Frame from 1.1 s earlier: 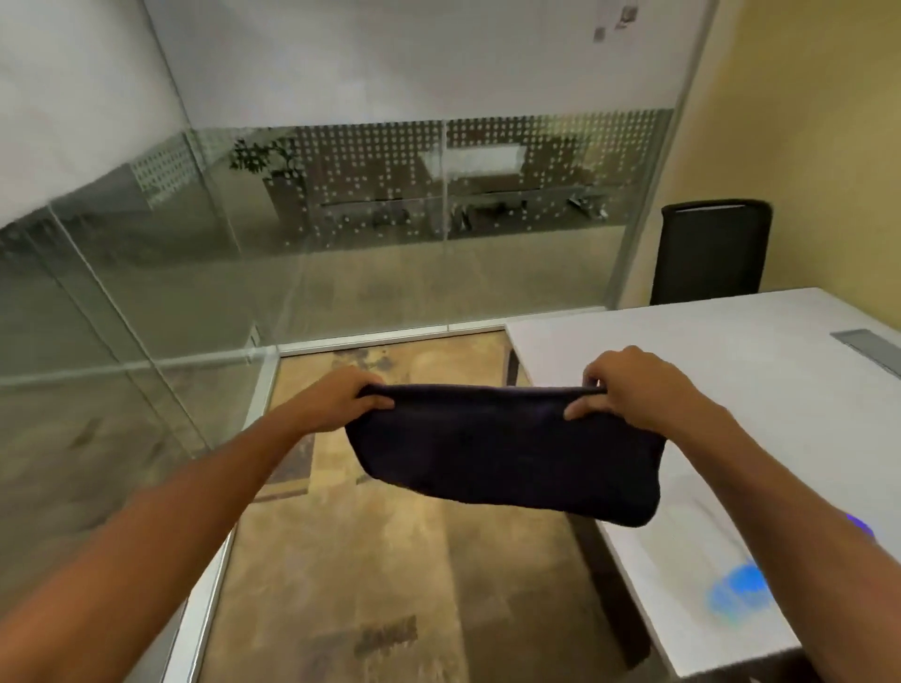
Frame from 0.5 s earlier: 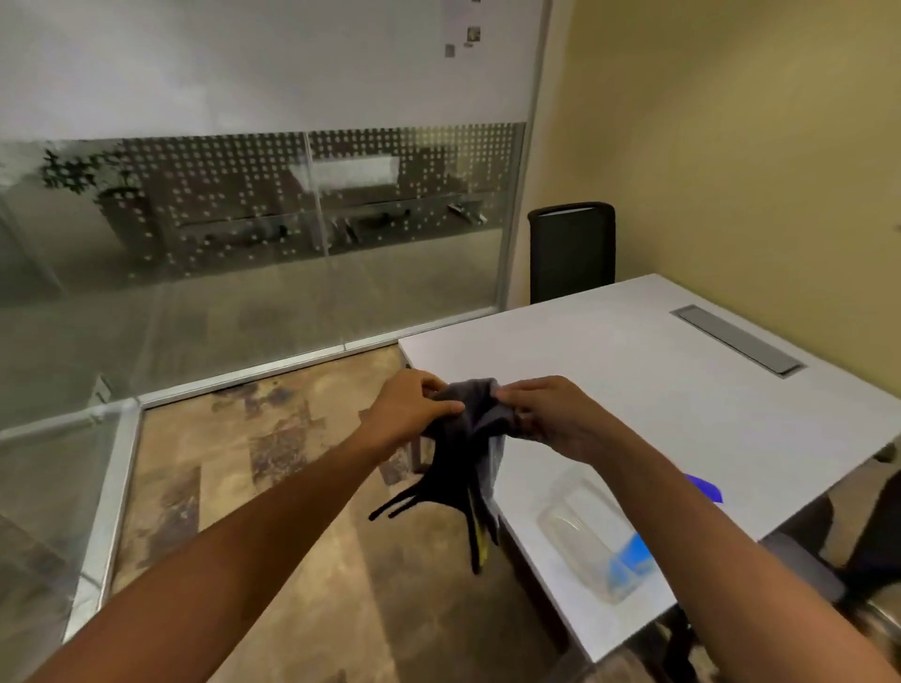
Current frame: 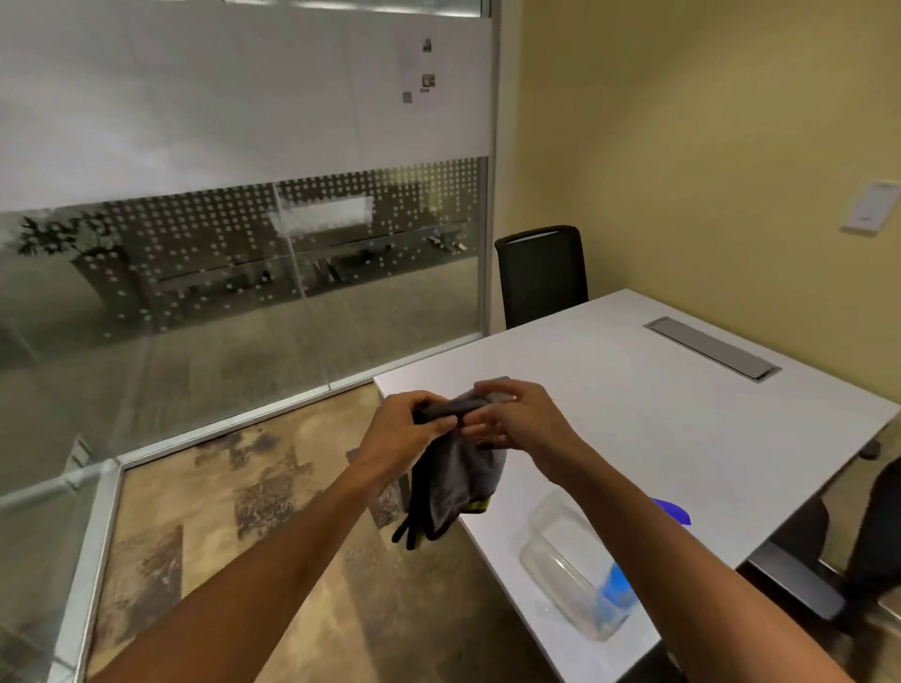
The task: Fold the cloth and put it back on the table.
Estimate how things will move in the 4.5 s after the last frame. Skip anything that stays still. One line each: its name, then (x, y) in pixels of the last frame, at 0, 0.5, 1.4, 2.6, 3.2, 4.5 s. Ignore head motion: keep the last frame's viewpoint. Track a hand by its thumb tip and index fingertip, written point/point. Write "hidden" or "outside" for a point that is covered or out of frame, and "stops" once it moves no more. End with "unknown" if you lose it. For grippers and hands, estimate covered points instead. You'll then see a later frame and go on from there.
dark gray and yellow cloth: (453, 468) (435, 462) (487, 447) (503, 508) (530, 464) (580, 519)
left hand: (462, 418)/(459, 409) (374, 368)/(413, 388) (417, 429)/(428, 414) (505, 489)/(514, 478) (530, 456)/(501, 416) (559, 516)/(556, 501)
right hand: (475, 416)/(469, 397) (481, 423)/(470, 433) (549, 411)/(544, 387) (519, 441)/(518, 404) (537, 456)/(539, 435) (590, 514)/(593, 505)

